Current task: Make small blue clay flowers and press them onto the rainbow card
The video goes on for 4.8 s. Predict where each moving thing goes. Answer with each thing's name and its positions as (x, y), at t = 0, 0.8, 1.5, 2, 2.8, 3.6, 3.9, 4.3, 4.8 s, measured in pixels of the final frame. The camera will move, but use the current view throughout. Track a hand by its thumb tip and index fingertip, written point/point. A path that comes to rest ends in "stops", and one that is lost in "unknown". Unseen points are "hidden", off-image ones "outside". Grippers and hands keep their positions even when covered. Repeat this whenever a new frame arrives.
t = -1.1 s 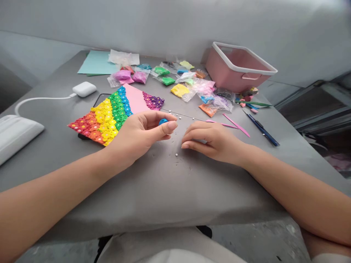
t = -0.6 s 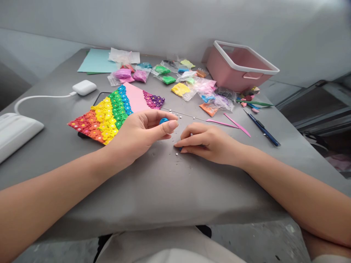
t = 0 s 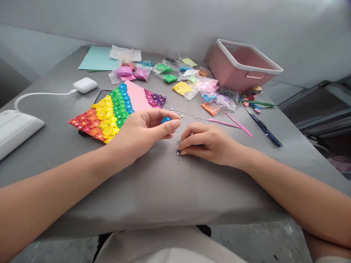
blue clay lump: (166, 121) (168, 122) (183, 142) (183, 140) hidden (172, 124) (172, 123) (176, 127) (186, 141)
left hand: (188, 125)/(180, 121) (188, 126)/(179, 116) (200, 134)/(193, 129) (199, 133)/(190, 125) (194, 120)/(183, 129) (181, 110)/(181, 116) (190, 122)/(184, 123) (185, 116)/(183, 120) (204, 132)/(198, 140)
right hand: (181, 152)/(179, 153) (190, 138)/(180, 141) (192, 135)/(188, 139) (193, 134)/(187, 136) (191, 130)/(193, 134) (193, 136)/(190, 134) (192, 139)/(194, 145) (194, 136)/(193, 141) (191, 143)/(189, 143)

